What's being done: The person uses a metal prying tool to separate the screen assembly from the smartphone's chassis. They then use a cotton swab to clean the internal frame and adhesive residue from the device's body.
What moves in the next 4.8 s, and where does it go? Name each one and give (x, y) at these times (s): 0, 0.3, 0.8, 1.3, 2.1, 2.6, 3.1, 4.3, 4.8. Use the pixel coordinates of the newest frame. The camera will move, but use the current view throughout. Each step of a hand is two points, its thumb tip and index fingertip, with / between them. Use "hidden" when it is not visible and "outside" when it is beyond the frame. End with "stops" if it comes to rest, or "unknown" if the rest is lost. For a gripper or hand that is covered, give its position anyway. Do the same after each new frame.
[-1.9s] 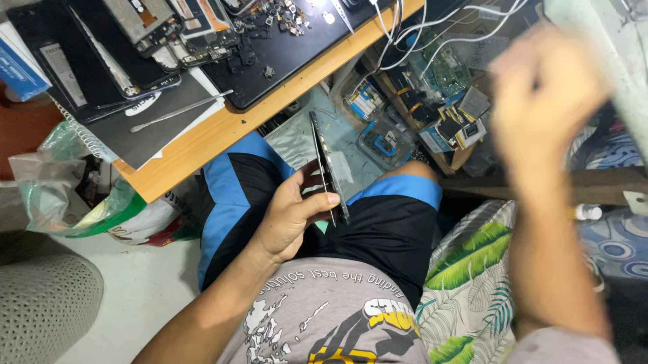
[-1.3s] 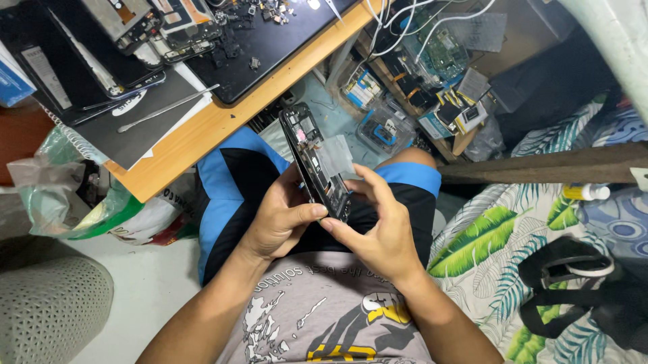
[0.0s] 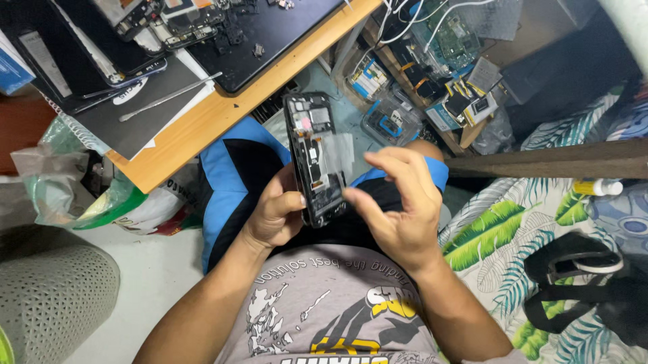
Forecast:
black smartphone chassis: (316, 158) (321, 168) (322, 160) (322, 164) (299, 143) (299, 142) (306, 141) (336, 127) (366, 120)
cracked phone screen assembly: (297, 164) (301, 168) (302, 158) hidden hidden hidden (288, 144) (302, 147) (311, 151)
left hand: (306, 197)/(324, 164) (305, 203)/(328, 166) (291, 179)/(319, 170) (293, 180)/(320, 169) (269, 160)/(298, 161) (273, 161)/(302, 143) (294, 169)/(299, 137) (301, 167)/(302, 137) (302, 163)/(313, 144)
right hand: (343, 194)/(366, 157) (326, 160)/(322, 138) (331, 146)/(338, 143) (326, 156)/(331, 153) (319, 198)/(320, 197) (328, 194)/(343, 174) (305, 210)/(342, 161) (373, 172)/(380, 141) (415, 133)/(402, 139)

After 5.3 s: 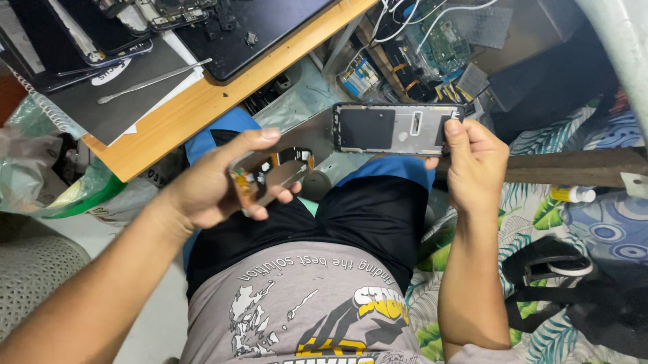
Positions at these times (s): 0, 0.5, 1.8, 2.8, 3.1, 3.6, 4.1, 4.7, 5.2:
black smartphone chassis: (399, 128) (401, 139) (427, 126) (374, 145) (370, 146) (367, 143) (367, 132) (304, 128) (302, 135)
cracked phone screen assembly: (286, 160) (268, 167) (240, 152) (249, 113) (268, 131) (293, 132) (290, 137) (296, 178) (300, 183)
left hand: (269, 133)/(297, 168) (240, 135)/(284, 165) (194, 135)/(254, 147) (218, 132)/(268, 117) (281, 156)/(264, 108) (289, 159)/(275, 115) (285, 159)/(270, 108) (285, 143)/(300, 146) (286, 149)/(300, 153)
right hand: (451, 119)/(436, 134) (463, 121)/(442, 132) (482, 113)/(461, 119) (412, 145)/(396, 145) (410, 144)/(392, 147) (409, 143)/(392, 146) (413, 144)/(394, 141) (361, 161)/(334, 168) (332, 185)/(326, 177)

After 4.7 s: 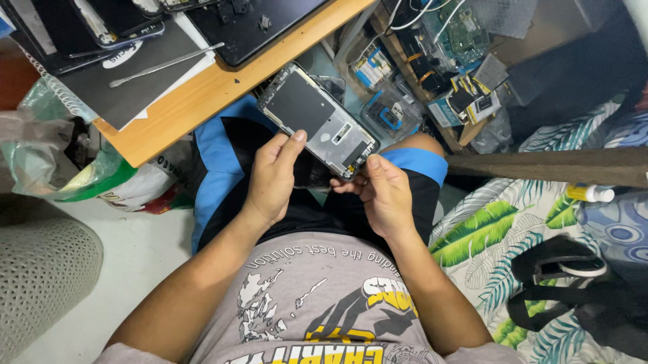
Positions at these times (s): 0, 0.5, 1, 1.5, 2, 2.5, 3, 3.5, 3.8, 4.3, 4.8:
black smartphone chassis: (318, 121) (315, 129) (321, 135) (267, 149) (278, 186) (273, 185) (270, 187) (272, 169) (296, 153) (312, 145) (315, 152)
cracked phone screen assembly: (309, 172) (311, 177) (312, 180) (344, 115) (295, 96) hidden hidden hidden hidden hidden hidden
left hand: (299, 136)/(313, 140) (299, 143)/(313, 146) (302, 144)/(313, 157) (248, 159)/(256, 166) (259, 168)/(272, 160) (257, 167)/(274, 158) (257, 169)/(272, 160) (257, 152)/(275, 141) (283, 145)/(301, 138) (301, 138)/(321, 127) (314, 142)/(319, 132)
right hand: (374, 156)/(347, 162) (343, 180)/(338, 172) (341, 183)/(338, 177) (362, 133)/(359, 132) (306, 87)/(305, 93) (296, 83)/(303, 89) (298, 88)/(304, 79) (330, 130)/(328, 128) (330, 172)/(329, 162) (305, 207)/(318, 171) (306, 209)/(314, 178)

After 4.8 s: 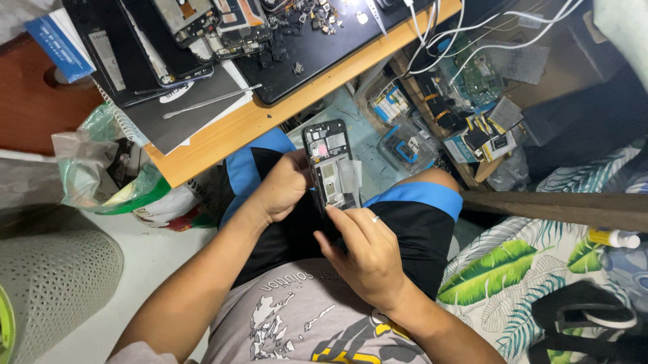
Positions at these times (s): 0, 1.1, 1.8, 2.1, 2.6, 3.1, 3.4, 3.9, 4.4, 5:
black smartphone chassis: (332, 180) (341, 164) (330, 175) (330, 172) (342, 156) (341, 157) (341, 157) (338, 152) (328, 164) (326, 169)
left hand: (331, 170)/(337, 161) (320, 163)/(338, 149) (309, 184)/(349, 166) (313, 180)/(341, 159) (315, 171)/(315, 143) (317, 170)/(316, 141) (318, 170)/(316, 140) (312, 163)/(313, 135) (311, 165)/(306, 134) (315, 154)/(322, 138)
right hand: (320, 234)/(330, 206) (336, 218)/(347, 191) (310, 239)/(322, 206) (318, 230)/(330, 201) (369, 189)/(367, 176) (366, 191)/(362, 179) (364, 191)/(359, 178) (364, 184)/(355, 173) (357, 192)/(348, 181) (339, 208)/(324, 202)

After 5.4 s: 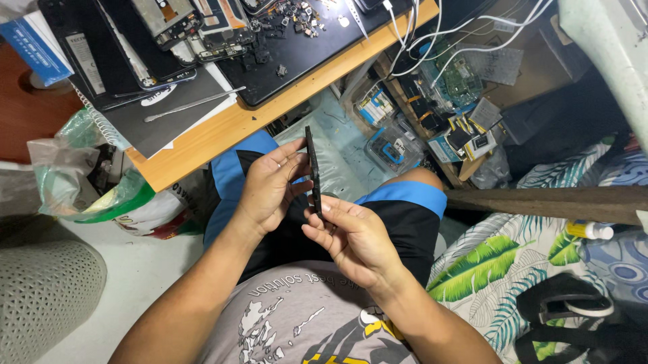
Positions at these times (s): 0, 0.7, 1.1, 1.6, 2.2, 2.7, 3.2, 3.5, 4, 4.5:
black smartphone chassis: (314, 172) (312, 170) (320, 164) (321, 157) (320, 152) (321, 154) (319, 153) (319, 154) (287, 158) (282, 161)
left hand: (301, 157)/(309, 142) (295, 155)/(305, 140) (277, 153)/(283, 137) (308, 164)/(310, 142) (311, 169)/(324, 163) (311, 171)/(324, 167) (304, 170)/(291, 139) (301, 173)/(289, 139) (261, 152)/(283, 127) (261, 166)/(283, 141)
right hand: (325, 206)/(309, 203) (326, 205)/(310, 201) (339, 198)/(323, 194) (331, 205)/(338, 172) (315, 203)/(320, 164) (319, 192)/(322, 158) (337, 200)/(333, 185) (333, 199)/(328, 188) (316, 193)/(313, 183) (300, 138)/(303, 134)

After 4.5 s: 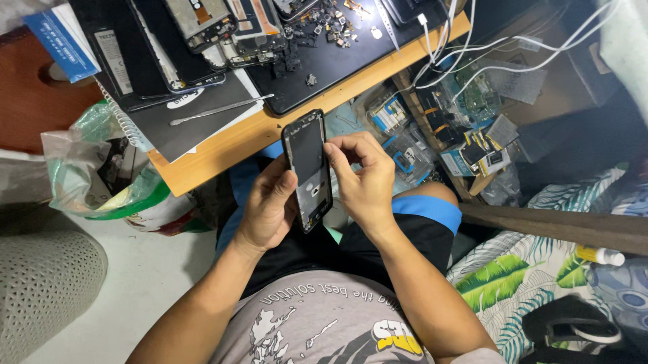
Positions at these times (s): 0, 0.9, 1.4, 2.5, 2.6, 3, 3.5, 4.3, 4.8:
black smartphone chassis: (308, 170) (279, 198) (273, 207) (299, 208) (296, 205) (301, 197) (302, 194) (338, 232) (354, 252)
metal prying tool: (222, 109) (222, 109) (222, 109) (222, 109) (222, 109) (222, 109) (222, 109) (428, 214) (420, 237)
left hand: (288, 174)/(308, 149) (247, 182)/(291, 179) (241, 192)/(286, 186) (272, 190)/(314, 189) (269, 183)/(311, 179) (276, 174)/(317, 172) (278, 171)/(316, 170) (323, 197)/(343, 175) (339, 219)/(355, 192)
right hand: (327, 147)/(330, 144) (308, 167)/(307, 174) (296, 125)/(299, 123) (316, 94)/(311, 80) (378, 56)/(382, 53) (345, 70)/(343, 64) (264, 121)/(261, 110) (396, 207)/(396, 198) (388, 229)/(394, 219)

